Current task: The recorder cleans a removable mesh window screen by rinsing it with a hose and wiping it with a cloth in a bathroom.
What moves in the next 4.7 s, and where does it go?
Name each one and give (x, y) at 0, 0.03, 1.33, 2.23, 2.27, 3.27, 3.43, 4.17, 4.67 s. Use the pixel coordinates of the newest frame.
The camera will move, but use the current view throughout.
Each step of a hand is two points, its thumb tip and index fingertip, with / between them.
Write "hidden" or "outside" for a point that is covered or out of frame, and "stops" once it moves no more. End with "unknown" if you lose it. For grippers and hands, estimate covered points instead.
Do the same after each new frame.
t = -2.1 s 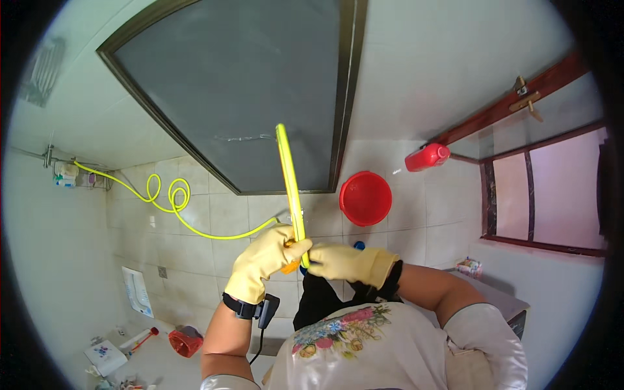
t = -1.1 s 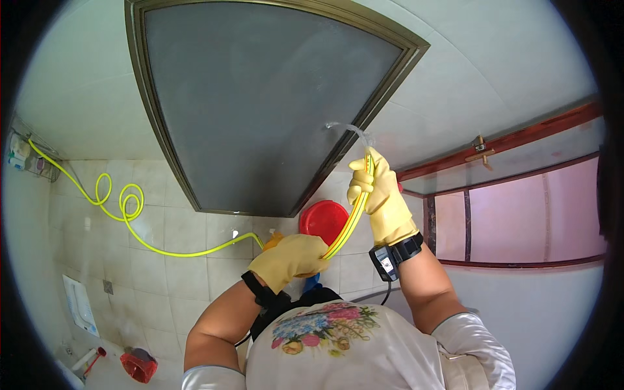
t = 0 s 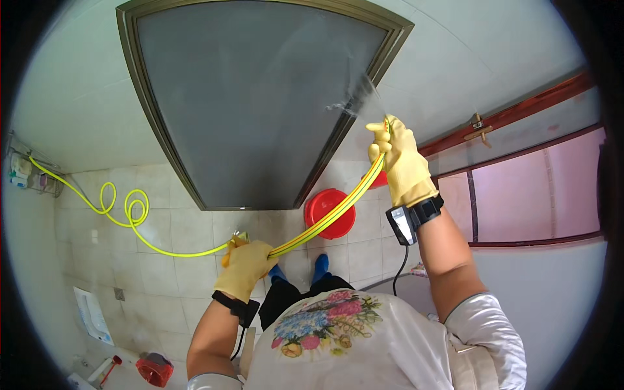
long yellow water hose: (205, 253) (204, 252) (169, 273) (193, 284) (195, 283) (199, 270) (202, 267) (203, 276) (201, 267)
orange cleaning cloth: (232, 250) (232, 251) (224, 245) (240, 298) (242, 298) (242, 293) (241, 302) (247, 273) (237, 314)
left hand: (276, 260)/(268, 260) (275, 261)/(267, 261) (254, 263)/(250, 264) (279, 286)/(278, 283) (281, 286)/(280, 283) (279, 297)/(277, 292) (279, 298)/(278, 291) (276, 289)/(273, 281) (274, 298)/(272, 291)
right hand: (392, 117)/(372, 127) (389, 118)/(370, 129) (364, 62)/(343, 87) (283, 112)/(282, 138) (285, 119)/(285, 145) (331, 159)/(327, 180) (329, 183)/(329, 204) (378, 148)/(366, 159) (355, 200)/(347, 213)

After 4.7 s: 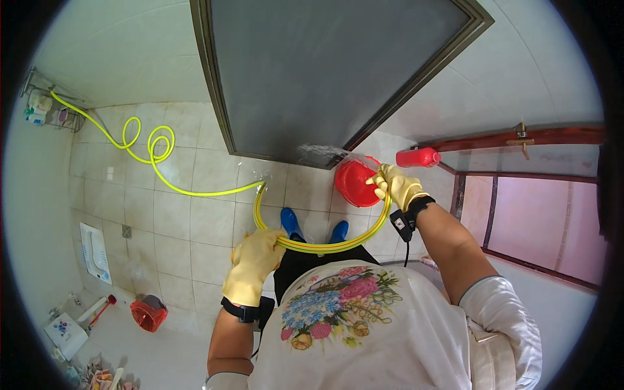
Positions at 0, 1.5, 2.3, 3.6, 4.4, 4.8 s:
long yellow water hose: (215, 194) (198, 207) (259, 204) (286, 204) (210, 209) (172, 202)
orange cleaning cloth: (237, 252) (262, 235) (268, 243) (361, 183) stops
left hand: (280, 243)/(281, 236) (270, 224)/(270, 216) (307, 240)/(309, 233) (408, 186)/(397, 177) (245, 317)/(247, 313) (197, 317)/(198, 314)
right hand: (383, 165)/(373, 176) (393, 30)/(361, 49) (415, 167)/(401, 182) (412, 215)/(401, 220) (357, 177)/(347, 185) (254, 190)/(252, 198)

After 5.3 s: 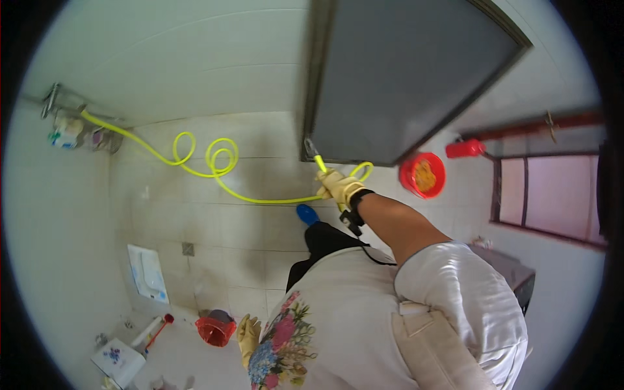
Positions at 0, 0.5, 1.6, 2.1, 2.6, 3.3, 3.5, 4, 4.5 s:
long yellow water hose: (234, 193) (205, 179) (216, 176) (227, 161) stops
left hand: (246, 320)/(245, 315) (219, 265)/(212, 249) (183, 164)/(177, 159) (179, 256)/(178, 256) (178, 304)/(182, 302) (137, 271)/(142, 270) (124, 262)/(129, 262) (86, 238)/(89, 238) (89, 233)/(93, 234)
right hand: (317, 171)/(317, 179) (244, 162)/(235, 167) (411, 288)/(411, 287) (360, 186)/(357, 187) (270, 186)/(272, 189) (101, 123)/(105, 121) (94, 115)/(96, 113) (89, 108)/(94, 105) (88, 111)/(93, 106)

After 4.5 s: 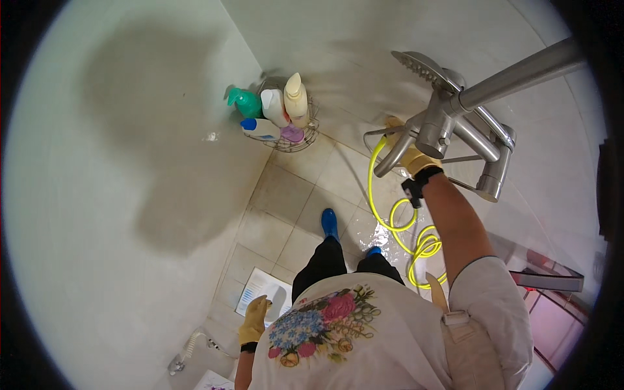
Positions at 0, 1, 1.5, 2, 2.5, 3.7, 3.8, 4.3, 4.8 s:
bronze-framed mesh window screen: (541, 273) (541, 273) (541, 273) (541, 273) (541, 273) (541, 273) (541, 273) (538, 233) (520, 254)
left hand: (266, 299)/(266, 295) (248, 281)/(250, 278) (246, 282)/(248, 280) (262, 231)/(262, 230) (364, 213)/(359, 210) (561, 275)/(565, 254) (563, 267)/(565, 248) (549, 285)/(557, 274) (528, 319)/(536, 307)
right hand: (395, 139)/(401, 135) (399, 135)/(407, 136) (387, 134)/(399, 137) (409, 256)/(407, 257) (389, 318)/(386, 315) (401, 369)/(401, 365) (405, 369)/(403, 365) (477, 353)/(476, 353) (555, 332)/(555, 323)

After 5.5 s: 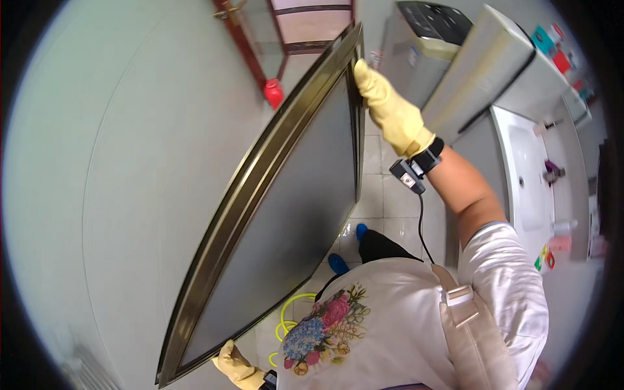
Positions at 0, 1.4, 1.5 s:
bronze-framed mesh window screen: (283, 214) (258, 212) (258, 212)
left hand: (230, 345)/(211, 335) (348, 344)/(342, 341) (349, 342)/(344, 340)
right hand: (361, 66)/(334, 83) (507, 85)/(406, 97) (510, 87)/(406, 99)

